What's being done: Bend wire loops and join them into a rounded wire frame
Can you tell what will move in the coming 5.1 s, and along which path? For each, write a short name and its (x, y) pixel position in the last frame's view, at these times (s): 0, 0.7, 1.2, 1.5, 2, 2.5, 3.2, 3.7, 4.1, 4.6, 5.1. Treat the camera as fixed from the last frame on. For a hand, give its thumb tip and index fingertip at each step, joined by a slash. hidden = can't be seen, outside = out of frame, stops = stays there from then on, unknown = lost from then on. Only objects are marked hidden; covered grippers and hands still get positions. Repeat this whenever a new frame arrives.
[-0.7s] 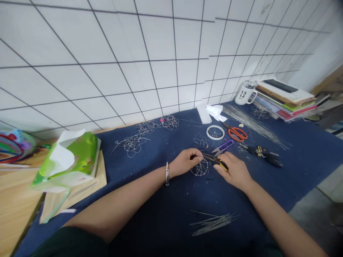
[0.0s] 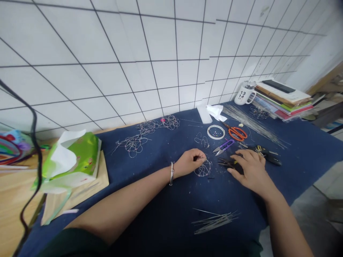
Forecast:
rounded wire frame: (203, 167) (200, 165) (200, 166) (201, 168) (193, 149) (186, 142) (187, 145) (191, 148) (192, 149) (192, 150) (193, 151)
small bent wire loop: hidden hidden hidden hidden hidden hidden hidden (207, 142) (208, 148) (206, 147) (199, 152)
left hand: (203, 160)/(204, 161) (202, 158)/(204, 159) (204, 159)/(205, 159) (207, 163)/(207, 162) (193, 142)/(193, 143) (184, 137)/(185, 139) (186, 138)/(187, 139) (189, 141)/(191, 140) (190, 141)/(192, 141) (191, 142)/(192, 143) (192, 143)/(194, 144)
right hand: (231, 169)/(233, 159) (208, 151)/(209, 156) (209, 153)/(209, 156) (210, 154)/(209, 157) (216, 145)/(214, 146) (206, 136)/(206, 139) (196, 138)/(194, 138) (209, 140)/(207, 139) (209, 144)/(206, 144) (208, 145)/(206, 147) (201, 151)/(199, 152)

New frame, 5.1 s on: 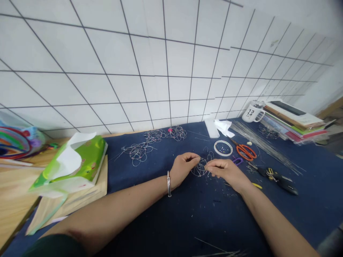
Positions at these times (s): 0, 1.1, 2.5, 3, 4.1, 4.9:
rounded wire frame: (200, 168) (206, 169) (207, 173) (208, 173) (209, 172) (205, 171)
small bent wire loop: (207, 170) (212, 169) (214, 172) (214, 172) (214, 170) (211, 168)
left hand: (200, 159)/(201, 160) (203, 164)/(203, 160) (202, 161)/(204, 168) (204, 164)/(203, 167) (206, 171)/(207, 164) (203, 166)/(203, 163)
right hand: (209, 169)/(207, 170) (215, 166)/(212, 167) (217, 170)/(215, 170) (218, 170)/(215, 170) (217, 167)/(215, 167) (216, 165)/(213, 166)

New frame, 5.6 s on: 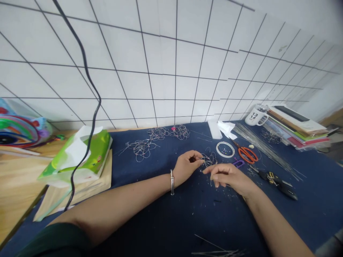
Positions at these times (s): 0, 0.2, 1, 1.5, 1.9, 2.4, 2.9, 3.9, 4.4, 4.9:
rounded wire frame: (207, 163) (207, 164) (208, 168) (208, 169) (209, 172) (209, 172) (210, 174) (212, 173) stops
small bent wire loop: (211, 181) (214, 179) (216, 168) (218, 169) (217, 170) (219, 170) (217, 172) (221, 167) (225, 170) (226, 170)
left hand: (203, 161)/(202, 158) (203, 161)/(202, 159) (206, 168)/(206, 162) (206, 168)/(206, 164) (207, 168)/(205, 166) (207, 167)/(205, 165) (209, 170)/(206, 167) (208, 168)/(205, 164) stops
right hand: (214, 177)/(213, 180) (218, 175)/(217, 178) (221, 163)/(217, 163) (220, 163)/(218, 165) (221, 164)/(218, 166) (222, 165)/(219, 167) (221, 168)/(218, 169) (227, 162)/(223, 163) (227, 165)/(224, 167) (228, 164)/(223, 167)

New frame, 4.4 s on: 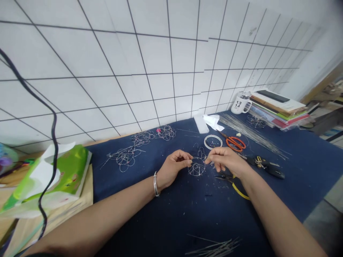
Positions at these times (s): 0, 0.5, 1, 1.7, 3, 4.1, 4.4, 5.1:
left hand: (191, 162)/(189, 160) (193, 164)/(190, 161) (193, 165)/(190, 165) (194, 166)/(192, 167) (192, 162)/(188, 161) (193, 165)/(190, 162) stops

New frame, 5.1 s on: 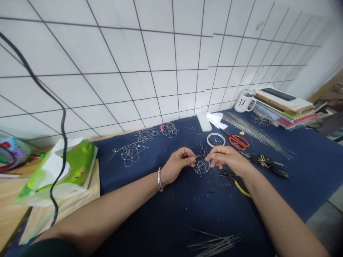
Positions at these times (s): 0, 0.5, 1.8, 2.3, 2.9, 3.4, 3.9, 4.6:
rounded wire frame: (202, 165) (198, 167) (193, 170) stops
small bent wire loop: (210, 161) (208, 164) (202, 185) stops
right hand: (212, 156)/(210, 159) (210, 156)/(208, 159) (202, 180)/(203, 183) (201, 181)/(203, 183) (202, 179)/(203, 183) (202, 180)/(203, 184) (202, 182)/(204, 185) (201, 183)/(204, 186)

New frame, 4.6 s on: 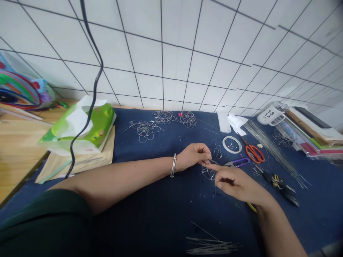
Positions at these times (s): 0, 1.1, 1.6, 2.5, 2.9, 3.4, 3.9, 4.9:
rounded wire frame: (210, 171) (209, 171) (209, 171) (211, 170) (215, 171) (216, 171) (217, 172) (219, 174)
small bent wire loop: (218, 190) (218, 189) (217, 188) (237, 170) (234, 171) (232, 171) stops
right hand: (219, 186)/(220, 189) (219, 185)/(221, 189) (218, 184)/(222, 189) (241, 168)/(240, 173) (237, 166)/(231, 166) (236, 165)/(230, 167) stops

